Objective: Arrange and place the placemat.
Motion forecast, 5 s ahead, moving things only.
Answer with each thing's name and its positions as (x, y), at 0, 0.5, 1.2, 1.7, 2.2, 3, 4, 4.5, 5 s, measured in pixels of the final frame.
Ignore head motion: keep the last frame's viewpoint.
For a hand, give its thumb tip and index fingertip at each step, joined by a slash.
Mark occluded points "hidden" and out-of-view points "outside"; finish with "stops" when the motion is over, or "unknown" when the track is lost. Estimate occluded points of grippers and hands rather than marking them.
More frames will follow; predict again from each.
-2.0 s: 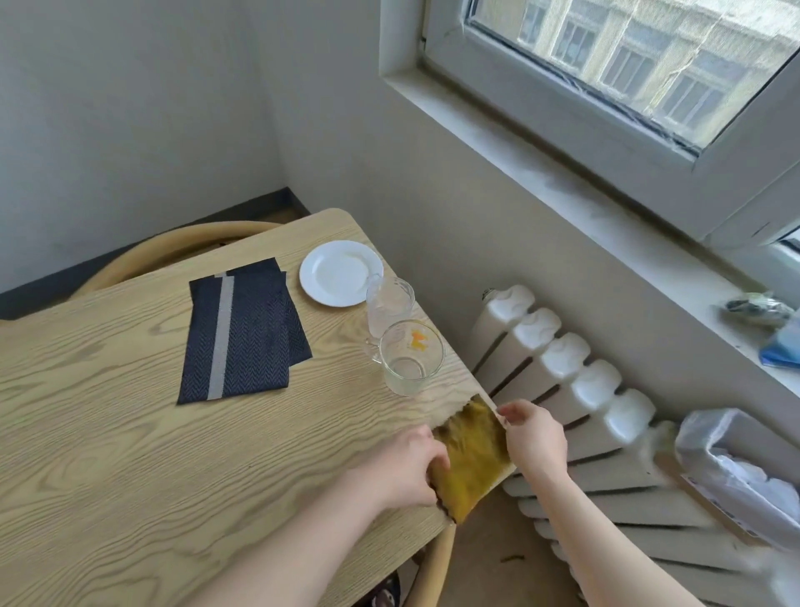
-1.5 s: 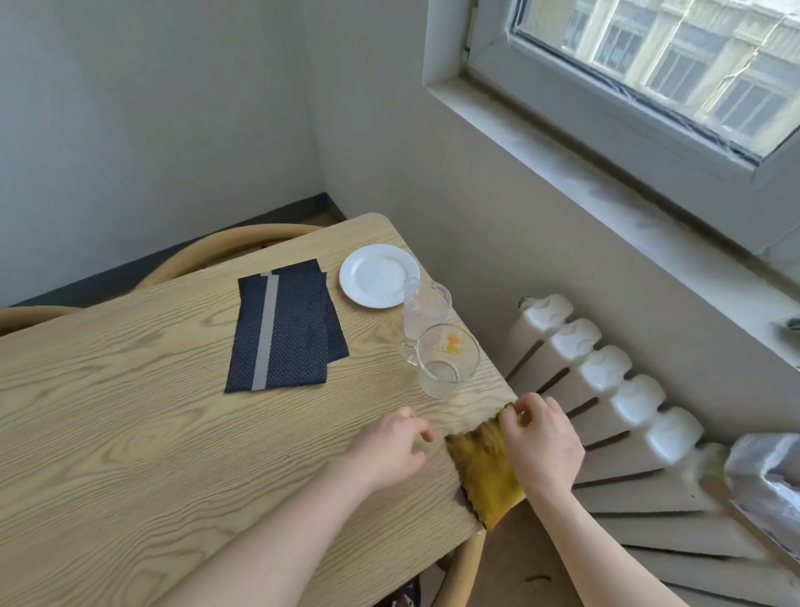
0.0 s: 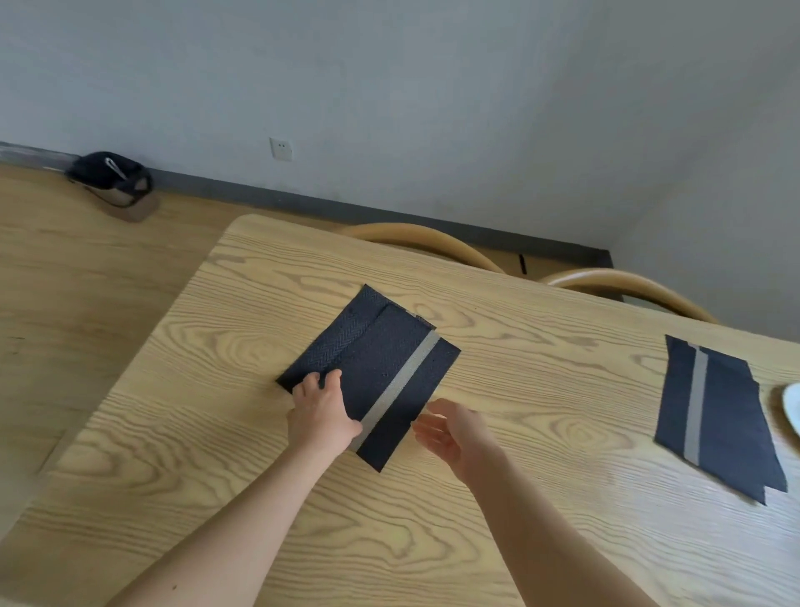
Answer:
dark placemat with grey stripe: (382, 379) (380, 379) (454, 406) (592, 494) outside outside outside outside outside
left hand: (357, 422)/(334, 369) (357, 428)/(328, 368) (393, 415)/(404, 383) (536, 475)/(548, 427) (688, 592)/(703, 540) outside/(754, 606) outside/(747, 594) (643, 562)/(662, 497) (413, 454)/(422, 399)
right hand: (426, 411)/(424, 410) (423, 392)/(424, 396) (513, 414)/(517, 429) (698, 543)/(690, 529) outside outside outside (729, 571)/(703, 515) (476, 454)/(461, 416)

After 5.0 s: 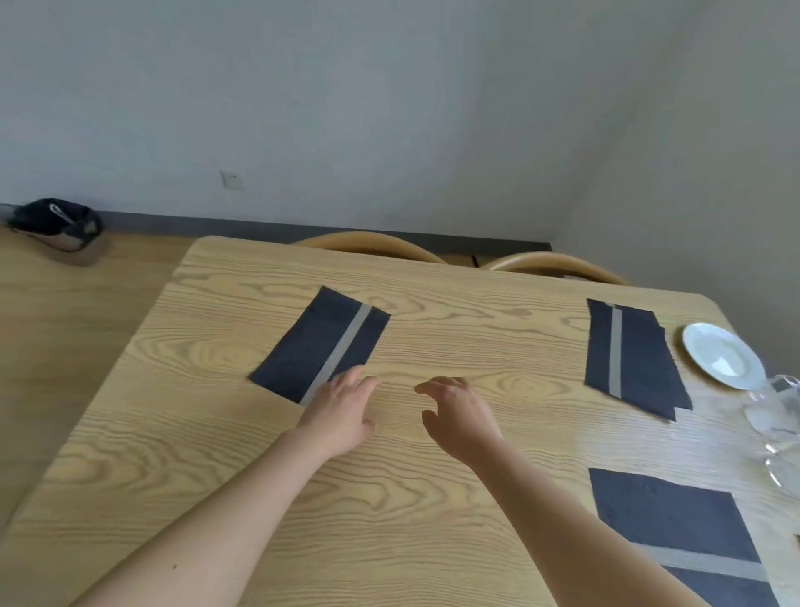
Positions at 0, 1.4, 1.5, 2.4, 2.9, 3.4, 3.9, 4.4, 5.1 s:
dark placemat with grey stripe: (321, 344) (372, 370) (375, 379) (337, 496) (330, 505) (297, 482) stops
left hand: (377, 416)/(380, 370) (302, 335)/(299, 317) (304, 339)/(303, 317) (293, 480)/(284, 427) (316, 531)/(320, 463) (413, 482)/(411, 432) (558, 442)/(557, 406) (622, 392)/(602, 356) (625, 390)/(586, 369)
right hand: (429, 406)/(414, 379) (413, 381)/(437, 342) (418, 385)/(449, 360) (375, 505)/(381, 445) (360, 540)/(368, 473) (442, 493)/(449, 445) (610, 439)/(613, 403) (678, 410)/(683, 398) (659, 404)/(683, 407)

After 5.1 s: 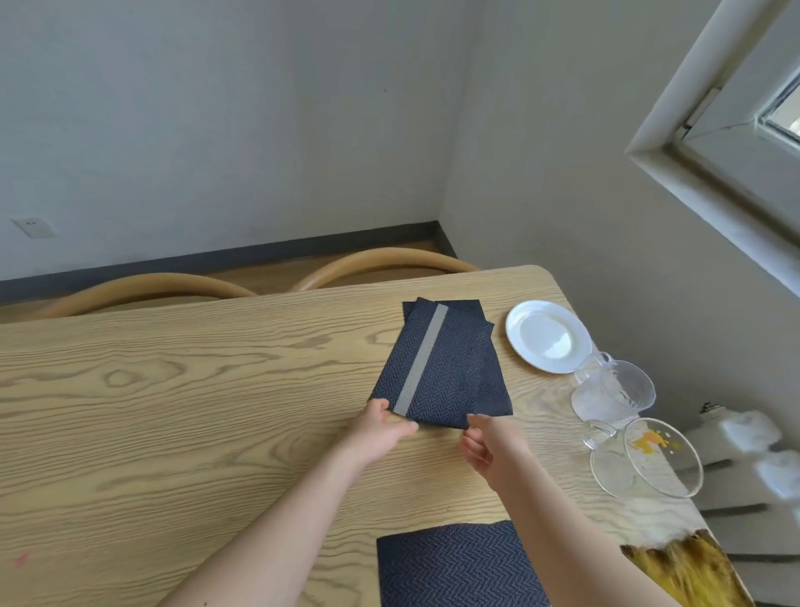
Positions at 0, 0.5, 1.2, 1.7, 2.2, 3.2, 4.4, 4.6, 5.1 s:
dark placemat with grey stripe: (434, 363) (432, 357) (365, 387) (192, 389) (112, 376) (107, 371) (82, 373) stops
dark placemat with grey stripe: (495, 382) (495, 382) (495, 382) (495, 382) (495, 382) (495, 382) (495, 382) (495, 382) (452, 357)
left hand: (416, 423)/(387, 399) (407, 396)/(400, 408) (287, 403)/(303, 379) (80, 413)/(78, 364) outside (47, 429)/(50, 387) (273, 423)/(285, 385) (345, 421)/(354, 381) (397, 416)/(398, 382)
right hand: (468, 424)/(485, 426) (459, 415)/(457, 415) (422, 401)/(441, 395) (249, 416)/(214, 395) (161, 391)/(179, 354) (129, 408)/(116, 371) (352, 429)/(340, 412) (441, 425)/(428, 402) (460, 428)/(462, 365)

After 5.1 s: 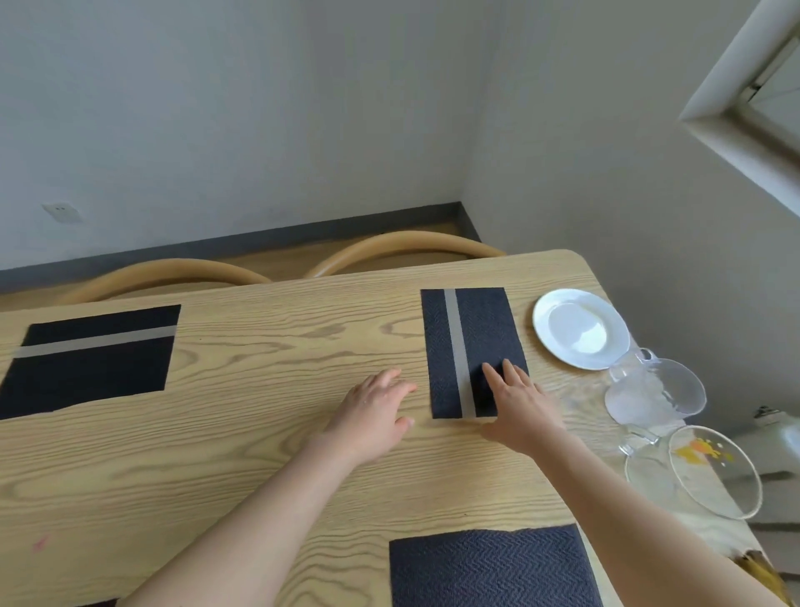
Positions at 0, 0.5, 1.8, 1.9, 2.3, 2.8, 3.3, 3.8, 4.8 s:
dark placemat with grey stripe: (474, 350) (474, 345) (418, 363) (422, 349) (425, 322) stops
left hand: (413, 413)/(415, 377) (418, 412)/(409, 388) (354, 341)/(347, 314) (360, 327)/(339, 285) (376, 308)/(362, 266) (397, 352)/(392, 315) (398, 349)/(393, 314) (425, 433)/(426, 386) outside/(425, 555)
right hand: (481, 426)/(485, 359) (505, 390)/(490, 366) (493, 384)/(492, 361) (497, 362)/(496, 341) (492, 324)/(499, 304) (471, 345)/(459, 321) (474, 344)/(459, 316) (498, 430)/(478, 395) outside/(481, 546)

